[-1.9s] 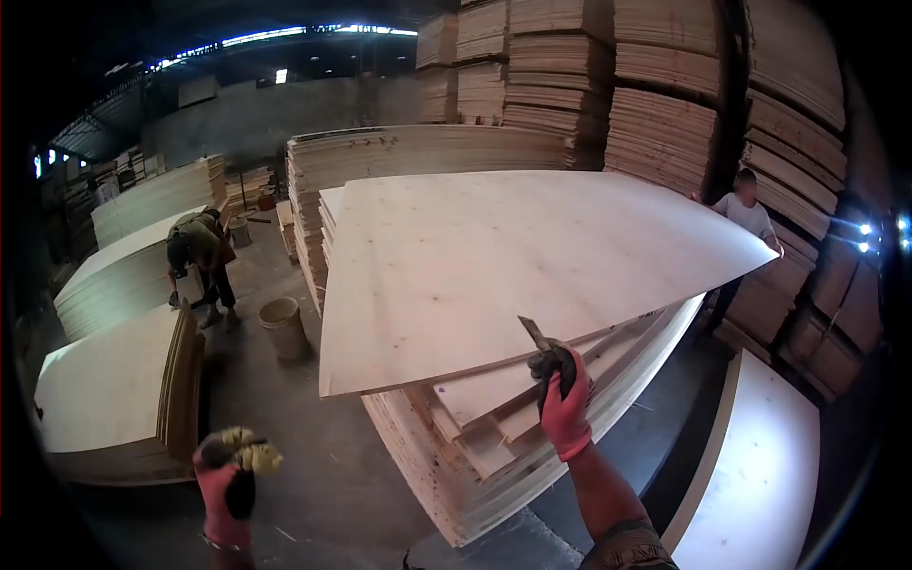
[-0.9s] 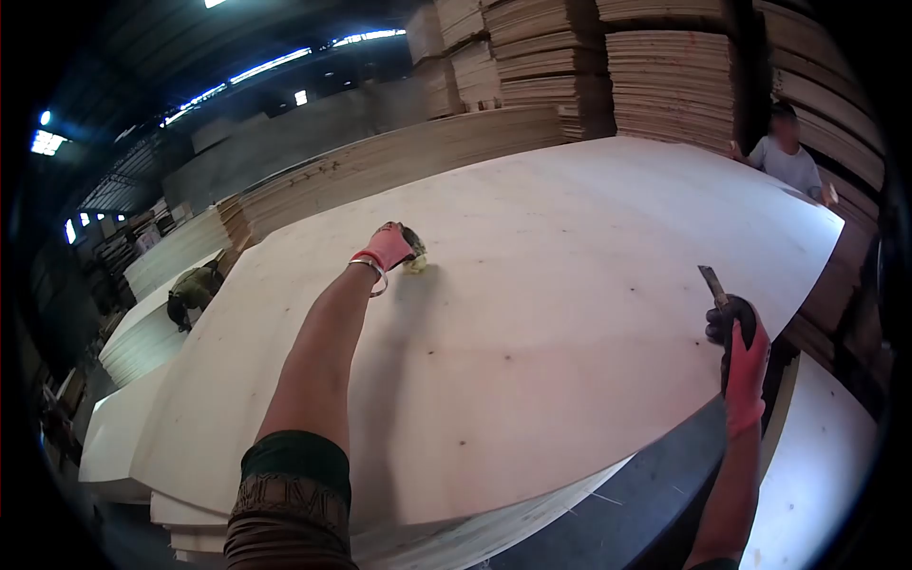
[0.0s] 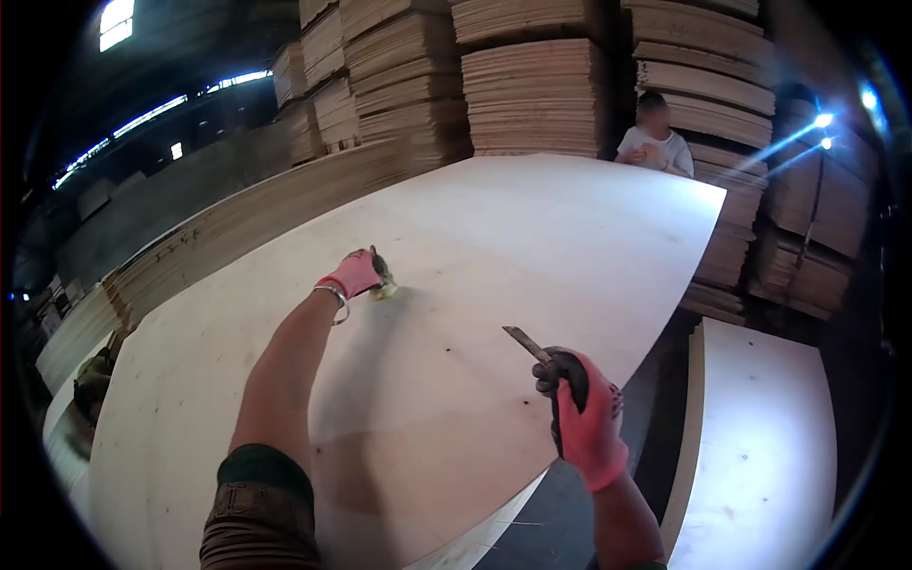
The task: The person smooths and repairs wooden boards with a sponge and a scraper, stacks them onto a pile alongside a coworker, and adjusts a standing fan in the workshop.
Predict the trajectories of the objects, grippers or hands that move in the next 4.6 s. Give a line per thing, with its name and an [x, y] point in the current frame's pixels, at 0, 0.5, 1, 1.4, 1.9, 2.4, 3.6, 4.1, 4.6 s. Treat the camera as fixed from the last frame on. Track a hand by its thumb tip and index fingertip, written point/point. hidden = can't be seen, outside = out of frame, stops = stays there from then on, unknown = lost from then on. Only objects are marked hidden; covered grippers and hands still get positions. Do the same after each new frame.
scraper with yellow putty lump: [382, 275] [140, 458] [129, 493] hidden hidden [93, 430] [110, 394] [168, 358] [156, 392]
narrow metal knife: [529, 345] [425, 270] [258, 342] [137, 563] hidden hidden hidden hidden hidden
pale plywood sheet: [435, 306] [435, 306] [435, 306] [435, 306] [267, 365] [313, 368] [272, 349] [291, 359] [286, 369]
left hand: [383, 277]/[370, 259] [138, 454]/[143, 447] [128, 493]/[130, 483] unknown
right hand: [563, 378]/[559, 355] [446, 264]/[450, 268] [265, 337]/[271, 335] [137, 563]/[135, 553] unknown

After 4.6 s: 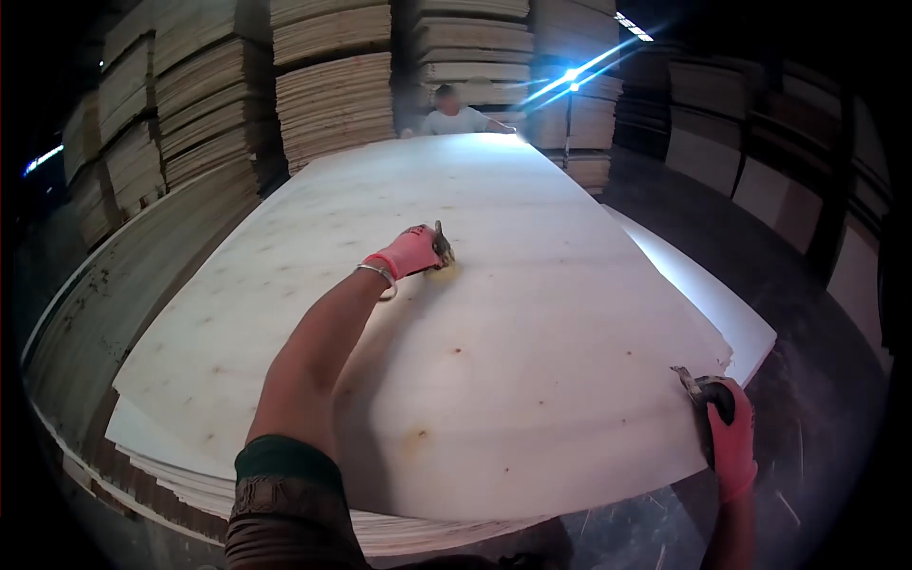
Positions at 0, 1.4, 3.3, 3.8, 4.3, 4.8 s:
scraper with yellow putty lump: [443, 249] [197, 385] hidden [770, 183] [698, 266] [743, 280]
narrow metal knife: [690, 383] [730, 399] hidden hidden [737, 435] [754, 307]
pale plywood sheet: [435, 242] [444, 251] [678, 180] [681, 279] [629, 351] [629, 351]
left hand: [437, 262]/[434, 248] [192, 388]/[196, 383] [869, 190]/[865, 184] [769, 190]/[764, 183] [702, 268]/[693, 261] [744, 278]/[739, 276]
right hand: [709, 411]/[716, 385] [736, 428]/[746, 404] [710, 400]/[705, 406] [725, 408]/[722, 411] [739, 430]/[734, 433] [759, 314]/[753, 311]

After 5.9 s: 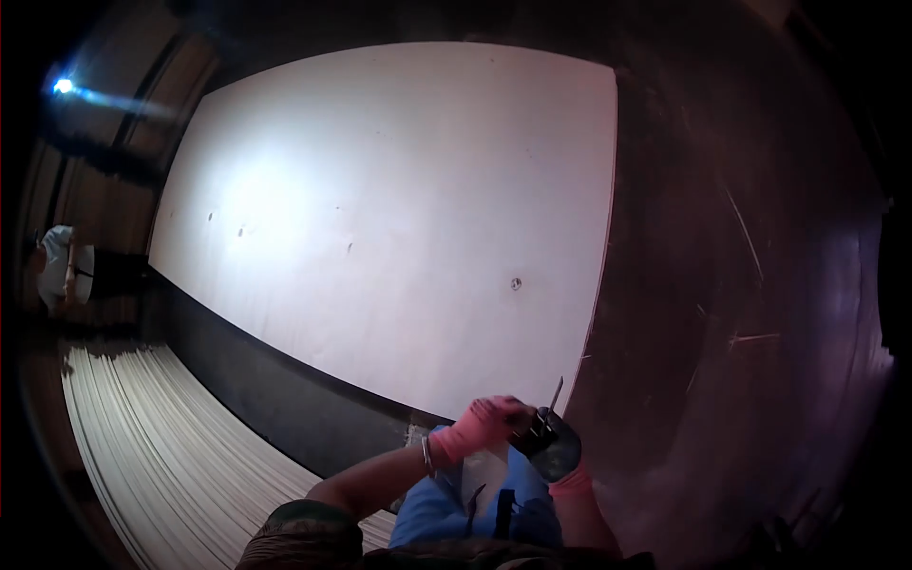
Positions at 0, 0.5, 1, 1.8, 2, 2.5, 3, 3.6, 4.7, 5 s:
scraper with yellow putty lump: [522, 418] [526, 278] [415, 324] [350, 361] [354, 422] [327, 436] outside outside hidden hidden
narrow metal knife: [554, 398] [584, 429] [523, 280] [370, 230] [349, 306] [494, 402] [451, 507] outside hidden hidden
left hand: [519, 414]/[528, 408] [521, 278]/[527, 276] [411, 324]/[414, 319] [351, 361]/[348, 358] [356, 422]/[354, 418] [328, 438]/[328, 429] outside outside unknown
right hand: [556, 418]/[542, 411] [584, 438]/[582, 435] [527, 291]/[530, 288] [378, 239]/[379, 238] [363, 306]/[364, 307] [503, 418]/[501, 412] [472, 515]/[464, 507] outside unknown

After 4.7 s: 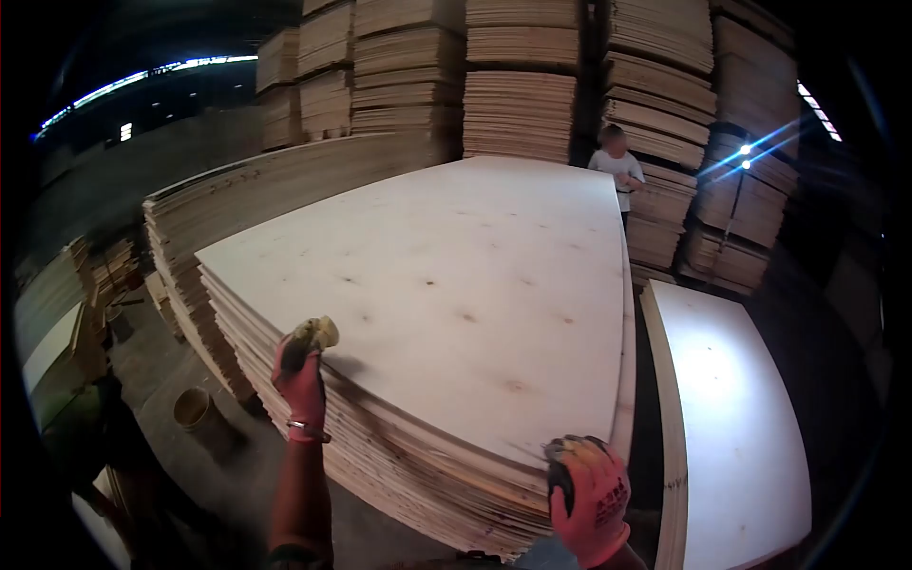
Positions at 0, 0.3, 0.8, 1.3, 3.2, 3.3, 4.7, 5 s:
scraper with yellow putty lump: [316, 335] [339, 319] [398, 320] [394, 281] [577, 99] [616, 88] [737, 354] [756, 373]
narrow metal knife: [550, 453] [546, 416] [697, 377] [737, 355] [629, 487] [629, 487] outside outside
pale plywood sheet: [463, 271] [406, 245] [414, 236] [518, 239] [642, 241] [658, 238] [725, 436] [725, 436]
left hand: [315, 351]/[304, 333] [339, 335]/[327, 316] [392, 329]/[386, 302] [392, 280]/[397, 272] [563, 144]/[571, 105] [601, 135]/[609, 94] [739, 354]/[736, 350] [757, 373]/[754, 370]
right hand: [551, 491]/[558, 459] [554, 455]/[573, 426] [699, 396]/[705, 381] [740, 377]/[739, 364] [625, 497]/[625, 498] [622, 495]/[622, 497] outside outside

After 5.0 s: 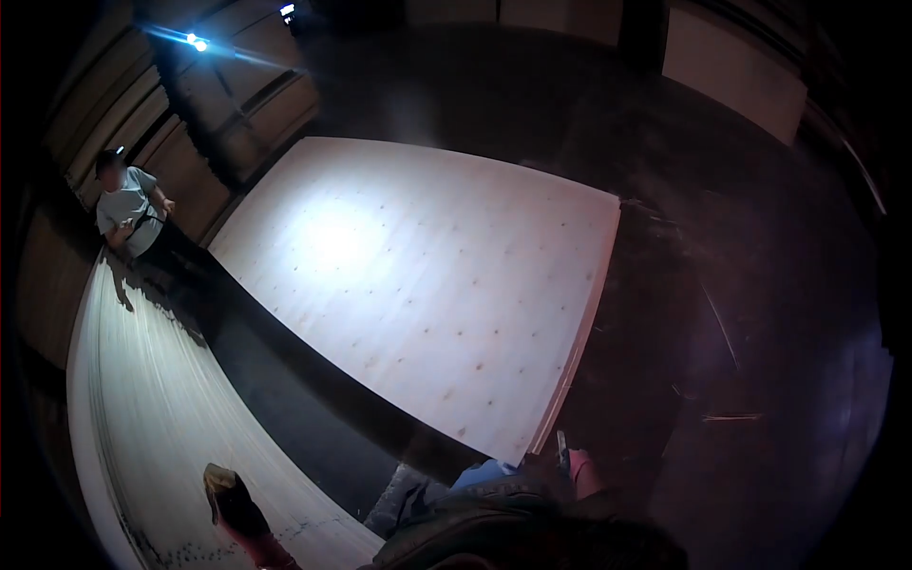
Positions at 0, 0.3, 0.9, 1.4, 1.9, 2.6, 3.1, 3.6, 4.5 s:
scraper with yellow putty lump: [219, 479] [232, 453] [244, 535] outside hidden hidden hidden hidden hidden
narrow metal knife: [561, 446] [579, 404] [519, 397] [458, 470] outside hidden hidden hidden hidden
left hand: [218, 490]/[217, 474] [237, 458]/[233, 445] [246, 544]/[238, 531] outside unknown
right hand: [561, 450]/[559, 457] [581, 406]/[574, 413] [523, 400]/[521, 404] [465, 470]/[464, 471] outside unknown

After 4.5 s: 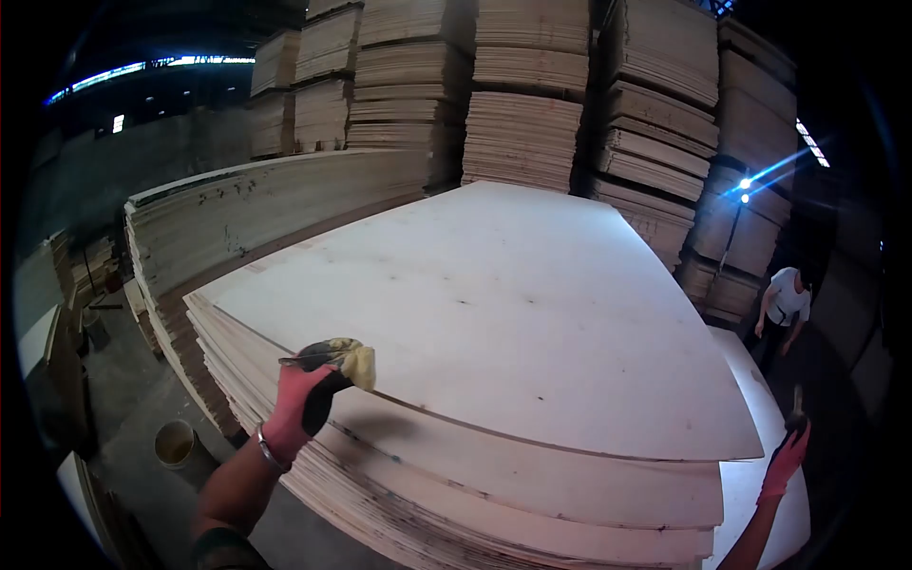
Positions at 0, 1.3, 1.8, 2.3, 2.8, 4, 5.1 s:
scraper with yellow putty lump: [346, 361] [338, 313] [332, 317] [328, 313] [544, 376] [813, 488] [627, 400]
narrow metal knife: [797, 403] [728, 376] [447, 301] [558, 378] [768, 438] [836, 446] [757, 421]
pale plywood sheet: [506, 292] [482, 288] [464, 287] [490, 292] [560, 303] [560, 303] [575, 313]
left hand: [335, 365]/[345, 344] [340, 310]/[346, 306] [328, 315]/[332, 310] [327, 311]/[333, 305] [534, 371]/[545, 359] [802, 498]/[819, 481] [628, 401]/[626, 388]
right hand: [794, 429]/[803, 415] [733, 384]/[727, 384] [462, 305]/[461, 304] [597, 392]/[585, 385] [776, 467]/[769, 450] [829, 463]/[831, 449] [758, 448]/[765, 430]

